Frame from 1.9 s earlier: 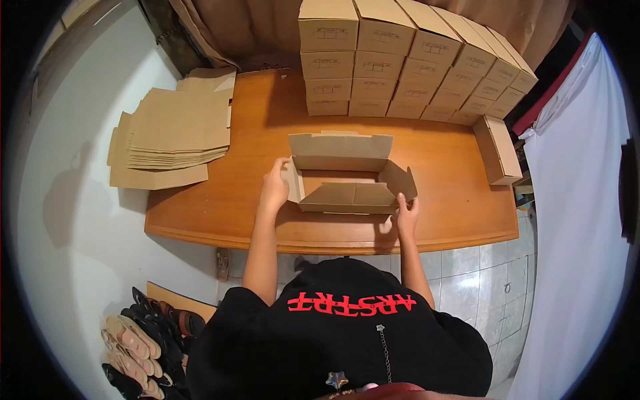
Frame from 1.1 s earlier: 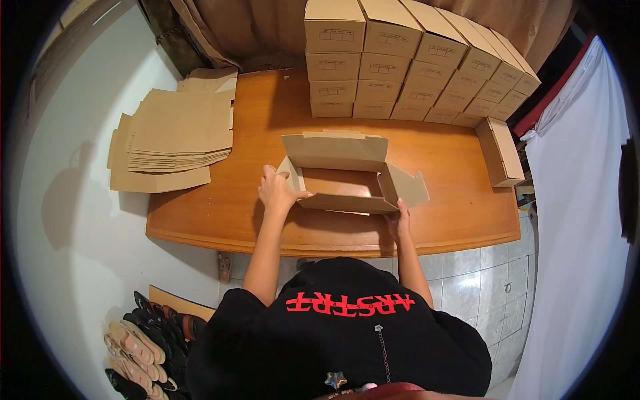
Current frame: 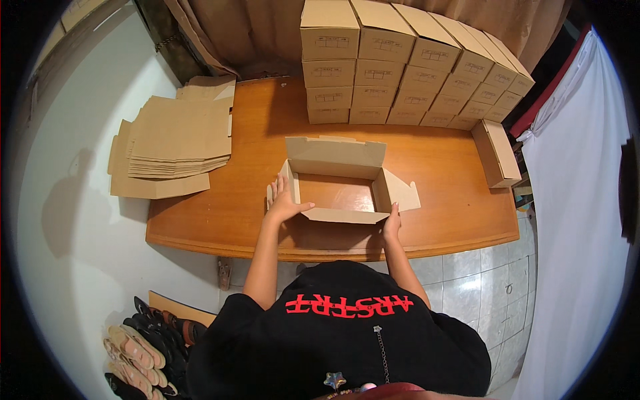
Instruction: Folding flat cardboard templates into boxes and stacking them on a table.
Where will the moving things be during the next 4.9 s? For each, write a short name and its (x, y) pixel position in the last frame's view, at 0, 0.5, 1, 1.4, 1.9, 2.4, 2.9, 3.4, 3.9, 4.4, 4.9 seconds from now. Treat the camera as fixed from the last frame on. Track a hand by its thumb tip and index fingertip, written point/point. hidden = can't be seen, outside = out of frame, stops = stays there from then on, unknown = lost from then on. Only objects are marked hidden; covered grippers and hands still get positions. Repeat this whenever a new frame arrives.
small brown cardboard box: (339, 186) (344, 186) (347, 186) (348, 187) (346, 190) (352, 192) (351, 197) (346, 195) (348, 192) stops
left hand: (314, 209)/(284, 176) (314, 209)/(290, 173) (314, 209)/(297, 171) unknown
right hand: (394, 202)/(389, 207) (397, 200)/(411, 179) (377, 179)/(403, 154) (393, 165)/(411, 153) (383, 197)/(386, 189) (420, 192)/(425, 193) (381, 192)/(401, 172) (372, 200)/(397, 174) (366, 194)/(394, 169) (367, 193)/(396, 168) (378, 191)/(397, 173)

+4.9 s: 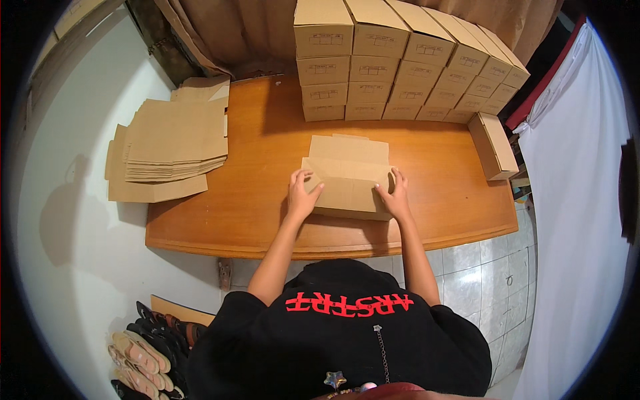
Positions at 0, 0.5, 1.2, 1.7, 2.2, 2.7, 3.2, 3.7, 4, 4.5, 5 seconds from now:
small brown cardboard box: (347, 185) (348, 186) (331, 157) (329, 178) (346, 185) (346, 184) (346, 192) (348, 191) (350, 185) stops
left hand: (322, 187)/(311, 172) (321, 190)/(296, 177) (332, 187)/(300, 159) (368, 223)/(379, 210) (318, 207)/(307, 192) (321, 208)/(311, 192) (321, 208)/(292, 188) (327, 211)/(300, 187) (326, 202)/(308, 184) (319, 195)/(305, 182) (318, 174)/(299, 165)
right hand: (376, 187)/(394, 169) (373, 192)/(394, 174) (380, 178)/(389, 169) (375, 186)/(385, 184) (392, 195)/(392, 188) (392, 156)/(399, 155) (396, 187)/(399, 174) (372, 213)/(383, 197) (370, 209)/(381, 195) (370, 219)/(382, 206) (357, 235)/(391, 199)

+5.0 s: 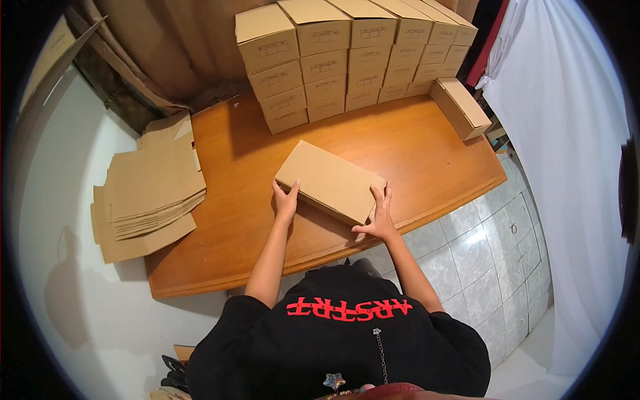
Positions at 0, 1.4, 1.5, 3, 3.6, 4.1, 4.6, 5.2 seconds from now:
small brown cardboard box: (330, 182) (473, 97) (473, 97) (468, 94) stops
large brown cardboard box: (155, 179) (155, 179) (155, 179) (155, 179) (155, 179) (155, 179) (147, 179) (141, 179)
left hand: (297, 182)/(276, 178) (477, 136)/(469, 110) (477, 136)/(468, 110) (417, 158)/(407, 145) (302, 200)/(291, 192) (233, 196)/(220, 192) (207, 189)/(193, 186) (158, 189)/(158, 188)
right hand: (352, 230)/(374, 186) (475, 125)/(498, 114) (474, 125)/(497, 114) (417, 163)/(428, 149) (305, 206)/(301, 198) (268, 203)/(265, 197) (268, 194)/(265, 190) (278, 193)/(275, 188)

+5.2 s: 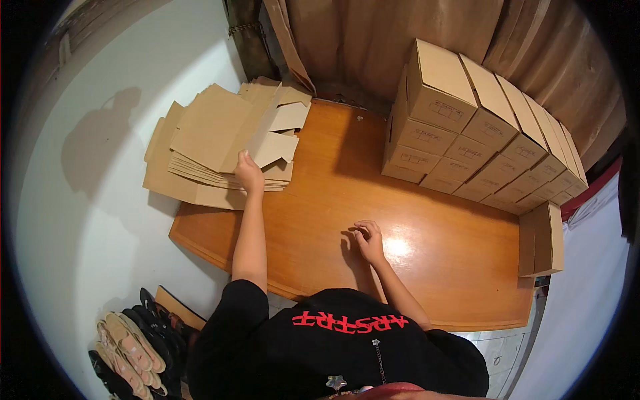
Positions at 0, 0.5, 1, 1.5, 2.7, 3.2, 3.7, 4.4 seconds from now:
large brown cardboard box: (235, 130) (277, 168) (361, 240) (436, 274) (451, 274) (447, 271) (442, 265) (443, 270)
left hand: (247, 153)/(247, 151) (207, 185)/(210, 179) (280, 202)/(285, 191) (392, 199)/(396, 194) (378, 249)/(380, 233) (367, 250)/(365, 231) (390, 268)/(367, 232) (398, 291)/(382, 239)
right hand: (358, 232)/(358, 227) (376, 231)/(389, 214) (427, 250)/(432, 240) (480, 293)/(482, 287) (493, 285)/(500, 276) (486, 290)/(495, 281) (474, 277)/(480, 271) (476, 263)/(487, 257)

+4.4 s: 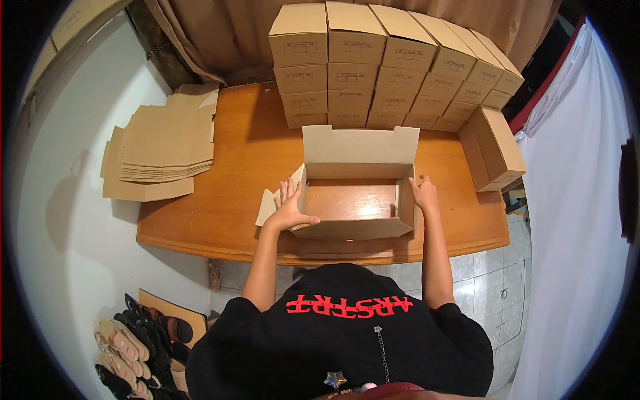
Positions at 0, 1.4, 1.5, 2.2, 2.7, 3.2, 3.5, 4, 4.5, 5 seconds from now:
left hand: (320, 226)/(296, 183) (323, 244)/(291, 189) (325, 241)/(292, 187) (337, 221)/(330, 197) (347, 232)/(342, 202) (349, 229)/(338, 197) (350, 227)/(338, 196) unknown
right hand: (411, 184)/(425, 176) (414, 187)/(410, 170) (413, 196)/(409, 172) (434, 205)/(434, 210) (441, 194)/(433, 190) (383, 202)/(404, 178) (382, 203)/(403, 177) (380, 200)/(402, 174) (378, 203)/(402, 178) (373, 203)/(397, 169)

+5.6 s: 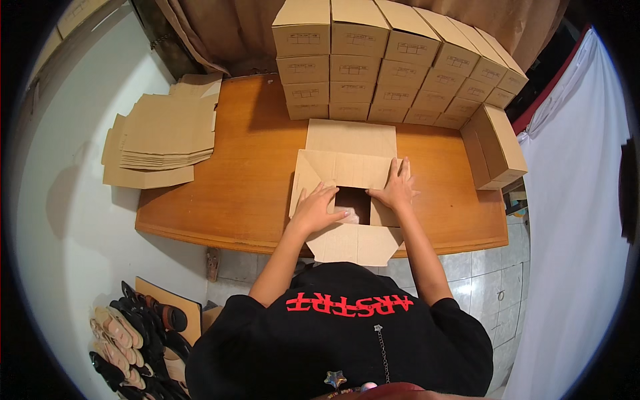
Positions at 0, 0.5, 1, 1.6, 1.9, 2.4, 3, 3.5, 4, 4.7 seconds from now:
large brown cardboard box: (348, 192) (350, 192) (351, 190) (355, 188) (355, 189) (354, 189) (364, 186) (350, 160) (335, 175) (346, 173)
left hand: (346, 216)/(334, 189) (343, 218)/(330, 194) (301, 239)/(303, 207) (315, 203)/(313, 192) (324, 191)/(312, 172) (322, 196)/(308, 174) (317, 212)/(306, 192) (354, 217)/(316, 170) (383, 226)/(396, 210) (300, 185)/(283, 169)
right hand: (371, 195)/(397, 160) (370, 193)/(397, 160) (377, 182)/(399, 163) (398, 166)/(398, 165) (385, 179)/(398, 165) (383, 193)/(399, 167) (409, 191)/(423, 189) (397, 188)/(410, 183) (405, 177)/(400, 178) (398, 184)/(409, 176)

